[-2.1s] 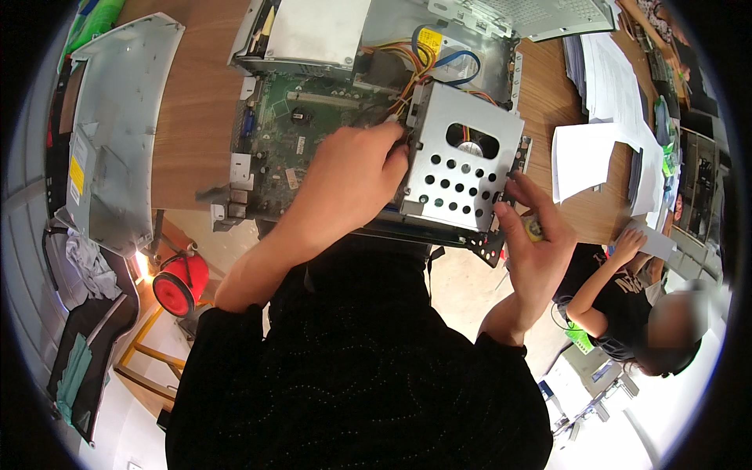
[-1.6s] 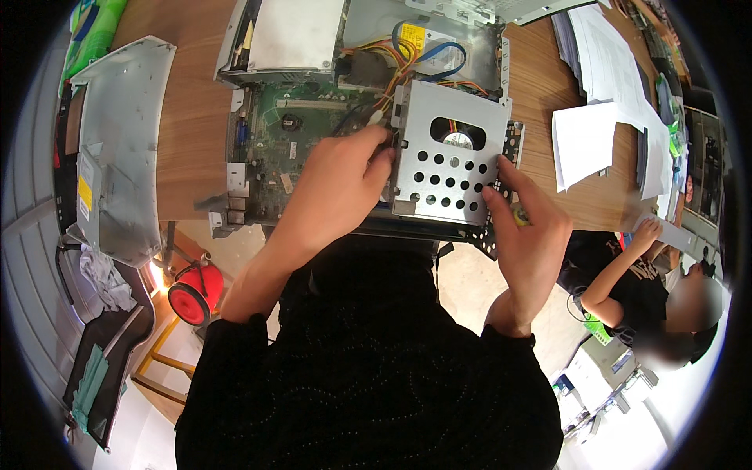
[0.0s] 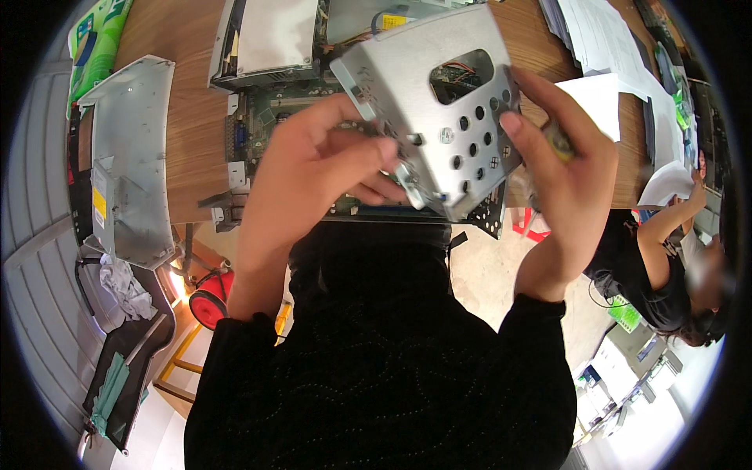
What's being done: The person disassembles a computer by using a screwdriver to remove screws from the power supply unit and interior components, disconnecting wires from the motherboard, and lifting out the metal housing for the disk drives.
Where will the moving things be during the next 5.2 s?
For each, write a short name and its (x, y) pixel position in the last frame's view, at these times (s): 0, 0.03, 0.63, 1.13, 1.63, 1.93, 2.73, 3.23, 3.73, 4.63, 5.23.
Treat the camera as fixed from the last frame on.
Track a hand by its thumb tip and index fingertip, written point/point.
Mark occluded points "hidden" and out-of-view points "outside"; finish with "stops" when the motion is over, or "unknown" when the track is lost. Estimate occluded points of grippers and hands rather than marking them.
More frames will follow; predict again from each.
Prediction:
perforated metal drive bracket: (437, 112) (438, 115) (432, 125) (436, 130) (437, 113) (429, 115) (435, 124) (432, 127) (445, 125) (272, 151) (293, 138)
yellow-handled screwdriver: (556, 146) (553, 137) (487, 89) (563, 133) (546, 155) (528, 151) (524, 159) (524, 152) (532, 162) hidden hidden
left hand: (383, 142)/(388, 128) (391, 149)/(396, 131) (399, 197)/(423, 208) (380, 153)/(370, 129) (376, 128)/(368, 128) (375, 128)/(361, 123) (385, 136)/(368, 134) (387, 141)/(371, 141) (398, 137)/(389, 144) (207, 161)/(218, 175) (243, 146)/(246, 158)
right hand: (507, 119)/(515, 80) (506, 115)/(511, 76) (451, 97)/(443, 51) (521, 112)/(527, 81) (504, 126)/(512, 101) (493, 133)/(504, 109) (486, 144)/(500, 116) (490, 135)/(498, 98) (498, 145)/(513, 108) (510, 134)/(510, 113) (507, 133)/(509, 113)

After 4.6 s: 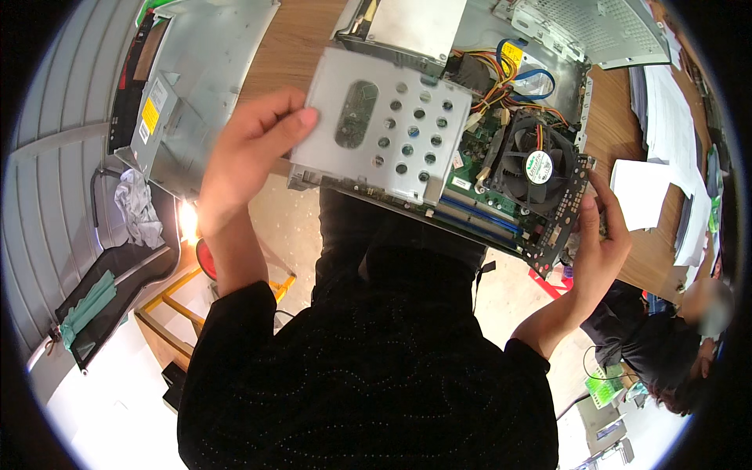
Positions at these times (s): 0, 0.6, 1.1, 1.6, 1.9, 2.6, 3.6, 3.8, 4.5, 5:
perforated metal drive bracket: (382, 125) (397, 120) (408, 128) (413, 130) (411, 129) (426, 130) (568, 67) (572, 69) (559, 64) (564, 58)
left hand: (311, 106)/(312, 125) (345, 107)/(339, 120) (342, 126)/(346, 82) (348, 125)/(352, 88) (347, 126)/(355, 86) (378, 173)/(410, 99) (505, 88)/(579, 39) (530, 78)/(585, 53) (519, 80)/(565, 53) (518, 16)/outside
right hand: (585, 195)/(589, 176) (582, 193)/(587, 175) (585, 191)/(589, 174) (585, 192)/(590, 174) (582, 192)/(588, 174) (579, 188)/(587, 174) (577, 189)/(582, 179) (572, 188)/(580, 177) stops

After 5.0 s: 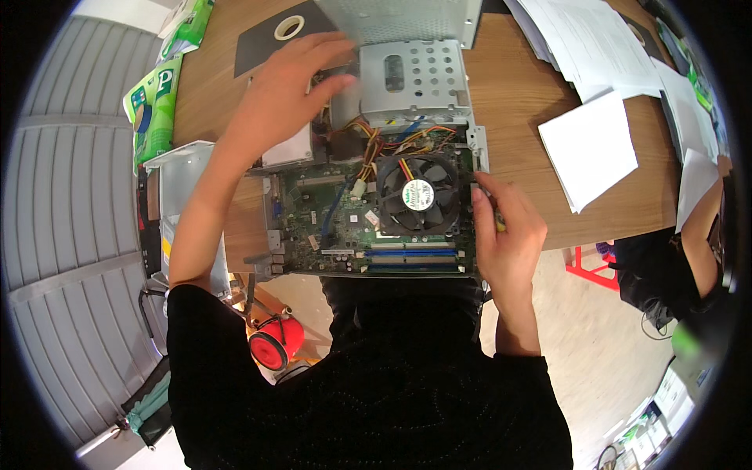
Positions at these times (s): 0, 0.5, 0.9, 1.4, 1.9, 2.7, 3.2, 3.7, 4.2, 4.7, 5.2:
perforated metal drive bracket: (412, 78) (412, 78) (416, 74) (525, 107) (537, 123) (412, 107) stops
yellow-handled screwdriver: (498, 221) (527, 234) (525, 156) (588, 228) (584, 234) (526, 159) (543, 215) (533, 185) hidden hidden hidden
bunch of blue and multicolored cables: (378, 136) (388, 134) (393, 135) (417, 115) (329, 159) (347, 164) stops
left hand: (345, 80)/(350, 43) (373, 148)/(364, 134) (375, 146)/(372, 126) (415, 122)/(394, 95) (291, 171)/(297, 190) (309, 284)/(312, 254) (277, 259)/(282, 237) (296, 244)/(298, 223) (296, 245)/(298, 224) (249, 239)/(256, 229) (257, 219)/(262, 208)
right hand: (478, 192)/(481, 178) (514, 158)/(515, 143) (453, 78)/(472, 92) (606, 118)/(587, 121) (606, 131)/(588, 135) (465, 83)/(464, 95) (480, 123)/(499, 131) (517, 174)/(531, 169) (502, 168)/(519, 173) (513, 174)/(519, 164) (511, 172)/(515, 156)

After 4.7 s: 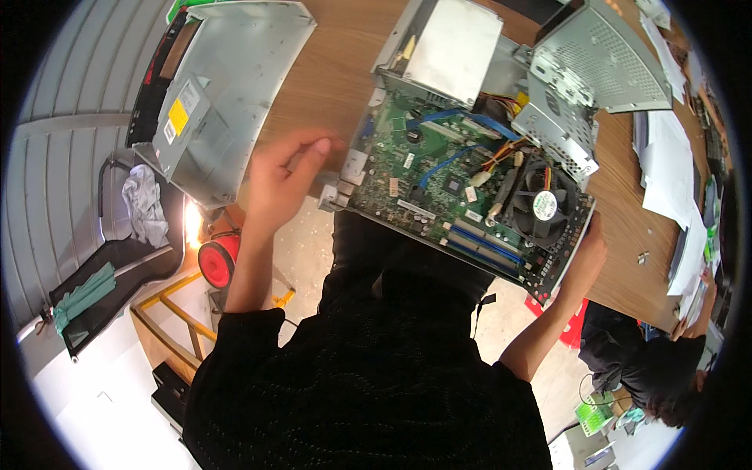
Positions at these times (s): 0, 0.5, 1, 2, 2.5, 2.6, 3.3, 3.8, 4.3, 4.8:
perforated metal drive bracket: (557, 127) (557, 127) (557, 127) (524, 155) (423, 213) (415, 213) (595, 223) (651, 247) (641, 267) (636, 281)
yellow-handled screwdriver: hidden hidden (596, 259) (620, 271) (633, 297) (635, 301) (644, 326) (619, 313) (586, 323) (570, 323)
vented power supply cover with yellow label: (186, 121) (186, 121) (186, 121) (186, 121) (186, 121) (186, 121) (186, 121) (186, 114) (236, 91) (428, 23)
open desktop computer chassis: (470, 132) (470, 132) (475, 130) (487, 135) (548, 146) (550, 145) (556, 154) stops
left hand: (321, 143)/(332, 136) (357, 127)/(364, 116) (366, 114)/(370, 98) (344, 172)/(364, 131) (473, 266)/(471, 189) (479, 269)/(481, 195) (392, 197)/(392, 158) (211, 133)/(186, 77) (252, 172)/(139, 97) (440, 115)/outside
right hand: (577, 219)/(583, 213) (578, 217)/(585, 206) (619, 194)/(610, 196) (643, 216)/(632, 202) (581, 266)/(590, 266) (570, 268)/(581, 270) (668, 268)/(664, 253) (662, 295)/(657, 282) (633, 308)/(624, 309) (616, 308)/(608, 309)

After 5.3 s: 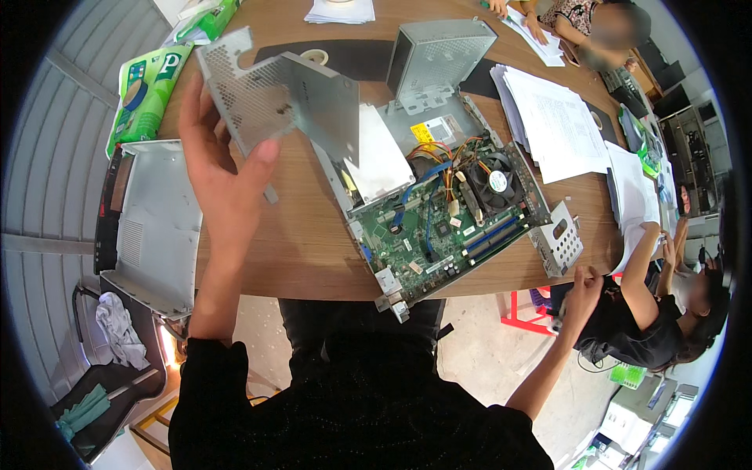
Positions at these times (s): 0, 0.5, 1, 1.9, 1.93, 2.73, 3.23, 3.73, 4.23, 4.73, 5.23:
yellow-handled screwdriver: (562, 315) hidden hidden (549, 232) (548, 232) (518, 298) (497, 310) (493, 308) (478, 302) hidden hidden
vented power supply cover with yellow label: (282, 106) (364, 55) (317, 62) (429, 57) (430, 57) (440, 64) (420, 52) (298, 60) (253, 181) (237, 190) (195, 208)
open desktop computer chassis: (429, 182) (429, 182) (429, 182) (429, 182) (429, 182) (429, 182) (429, 187) (424, 185) (426, 188) (410, 176) (415, 176)
left hand: (278, 137)/(201, 79) (410, 73)/(291, 12) (322, 111)/(280, 50) (419, 86)/(372, 49) (420, 87)/(373, 51) (421, 107)/(383, 57) (390, 78)/(358, 34) (282, 78)/(248, 33) (216, 209)/(238, 188) (205, 224)/(217, 197) (154, 256)/(167, 217)
right hand: (577, 268)/(579, 267) (402, 159)/(408, 104) (415, 105)/(399, 96) (568, 159)/(555, 139) (567, 161)/(554, 141) (548, 243)/(540, 228) (493, 256)/(492, 269) (485, 252)/(478, 279) (470, 259)/(473, 286) (422, 275)/(423, 289) (459, 269)/(476, 236)

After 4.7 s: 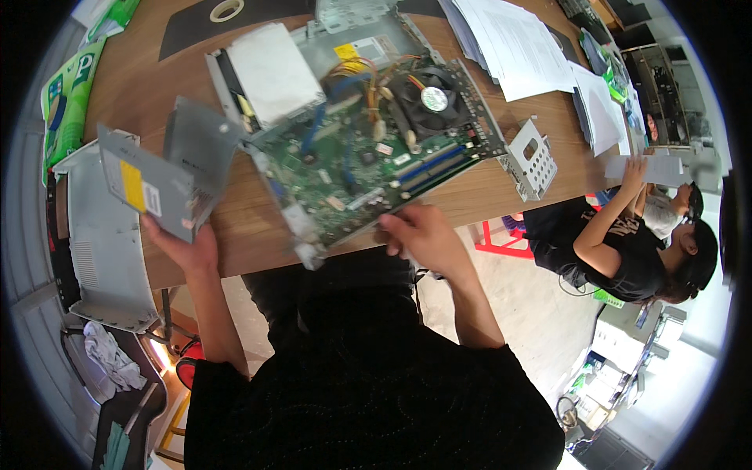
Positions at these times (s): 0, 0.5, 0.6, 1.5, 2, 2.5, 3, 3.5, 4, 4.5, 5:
yellow-handled screwdriver: hidden hidden hidden (412, 260) (368, 272) (422, 270) (419, 268) (361, 283) (375, 269) (360, 228) (364, 230)
vented power supply cover with yellow label: (167, 170) (124, 205) (173, 157) (293, 191) (290, 174) (294, 191) (284, 174) (298, 230) (316, 208) (302, 136) (285, 134)
left hand: (141, 219)/(149, 185) (94, 275)/(100, 226) (125, 243)/(129, 184) (268, 232)/(182, 131) (282, 203)/(212, 142) (297, 230)/(226, 159) (265, 204)/(198, 141) (282, 264)/(247, 182) (303, 292)/(255, 202) (262, 188)/(234, 115) (235, 182)/(221, 125)
right hand: (382, 219)/(387, 234) (424, 207)/(439, 166) (435, 196)/(453, 161) (386, 261)/(377, 209) (346, 280)/(338, 212) (339, 293)/(331, 230) (328, 303)/(319, 227) (328, 299)/(333, 216) (333, 271)/(343, 211) (342, 190)/(372, 142) (324, 229)/(343, 153)

